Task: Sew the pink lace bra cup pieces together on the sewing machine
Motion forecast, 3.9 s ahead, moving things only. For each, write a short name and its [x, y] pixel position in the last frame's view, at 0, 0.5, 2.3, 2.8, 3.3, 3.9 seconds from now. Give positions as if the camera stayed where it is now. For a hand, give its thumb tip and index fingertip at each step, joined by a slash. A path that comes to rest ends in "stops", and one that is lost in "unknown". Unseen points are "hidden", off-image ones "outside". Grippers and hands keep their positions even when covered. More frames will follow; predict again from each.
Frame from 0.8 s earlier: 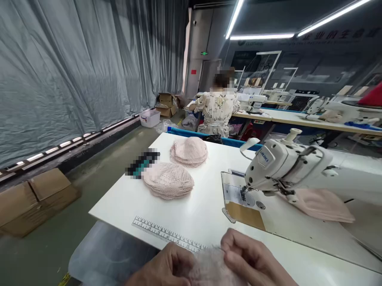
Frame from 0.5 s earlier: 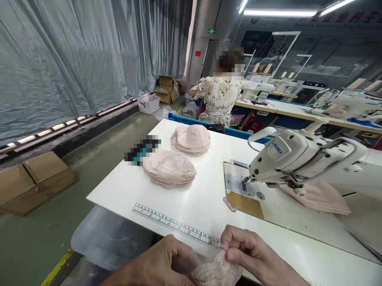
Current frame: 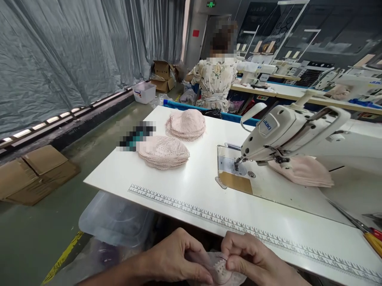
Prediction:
pink lace bra cup piece: [217, 269] outside [208, 268] [193, 158] [187, 118] [185, 115]
left hand: outside/[215, 276] outside [210, 280]/[211, 284] unknown
right hand: [224, 259]/[232, 266] outside [212, 269]/outside unknown

